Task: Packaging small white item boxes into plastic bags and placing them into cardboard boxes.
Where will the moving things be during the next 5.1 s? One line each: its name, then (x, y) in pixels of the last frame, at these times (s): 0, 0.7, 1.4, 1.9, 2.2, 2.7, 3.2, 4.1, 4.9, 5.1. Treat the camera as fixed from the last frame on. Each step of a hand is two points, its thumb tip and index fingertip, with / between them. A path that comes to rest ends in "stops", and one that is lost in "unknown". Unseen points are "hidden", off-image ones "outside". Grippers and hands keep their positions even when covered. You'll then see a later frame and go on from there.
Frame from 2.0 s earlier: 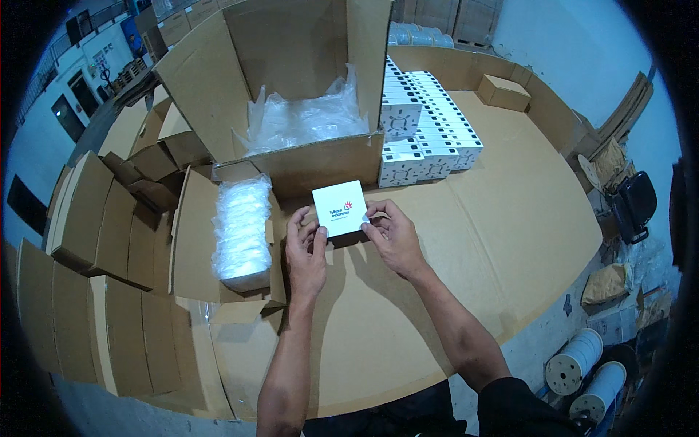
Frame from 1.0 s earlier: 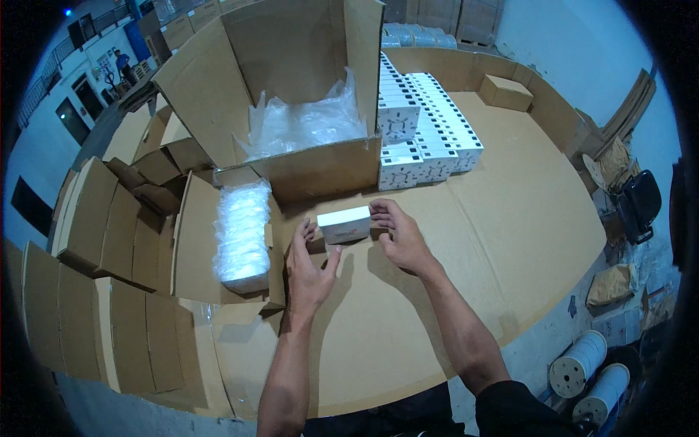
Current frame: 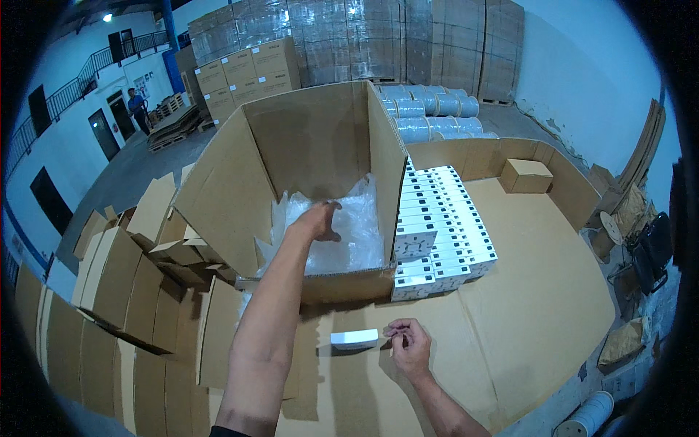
clear plastic bag: hidden (333, 192) (356, 330) (361, 365) (367, 372) (359, 377) (349, 367) (359, 371) (360, 374) (368, 377)
left hand: (336, 236)/(338, 206) (321, 183)/(318, 186) (337, 343)/(343, 340) (335, 369)/(343, 371) (340, 370)/(342, 366) (327, 355)/(336, 354) (312, 350)/(322, 348) (324, 349)/(333, 347) (332, 359)/(322, 344) (354, 365)/(348, 360)
right hand: (400, 332)/(394, 326) (400, 332)/(396, 327) (412, 329)/(400, 329) (384, 341)/(380, 347) (390, 341)/(384, 345) (377, 349)/(375, 352) (366, 379)/(370, 378) (382, 376)/(368, 371) (373, 361)/(370, 359) (374, 357)/(371, 354)

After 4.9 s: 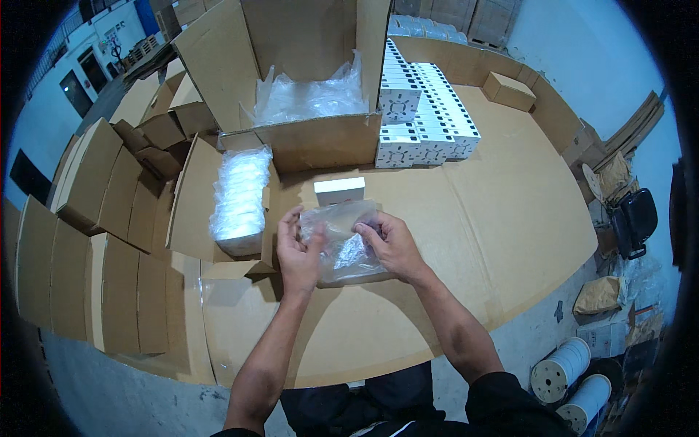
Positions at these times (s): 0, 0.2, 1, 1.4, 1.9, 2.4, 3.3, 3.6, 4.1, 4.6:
small white box with logo: (340, 192) (340, 192) (340, 192) (340, 192) (340, 192) (340, 192) (345, 184) (354, 168) (346, 184) (340, 211)
clear plastic bag: (345, 243) (353, 248) (354, 255) (355, 258) (353, 259) (343, 244) (337, 237) stops
left hand: (315, 221)/(304, 209) (338, 234)/(331, 231) (354, 245)/(338, 233) (355, 247)/(340, 237) (351, 249)/(335, 231) (353, 257)/(334, 236) (346, 253)/(330, 236) (345, 254)/(330, 238) (343, 250)/(327, 234) (342, 247)/(326, 227)
right hand: (358, 227)/(355, 228) (360, 222)/(356, 222) (366, 230)/(368, 221) (365, 233)/(366, 222) (355, 246)/(357, 236) (347, 227)/(331, 205) (361, 192)/(360, 172) (376, 180)/(386, 174) (372, 186)/(380, 182) (363, 200)/(369, 192)

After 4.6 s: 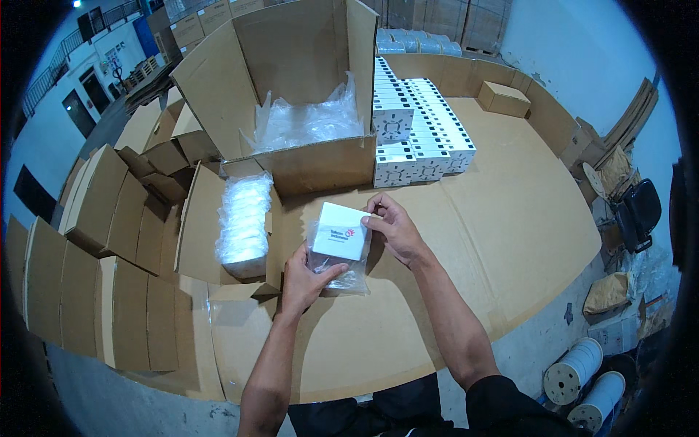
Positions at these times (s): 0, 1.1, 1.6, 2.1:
clear plastic bag: (336, 260) (338, 243) (340, 228) (338, 223)
left hand: (345, 266)/(329, 247) (310, 221)/(321, 216) (302, 219)/(316, 205) (330, 227)/(322, 209)
right hand: (363, 220)/(368, 212) (365, 210)/(364, 207) (370, 207)/(371, 203) (352, 224)/(353, 201)

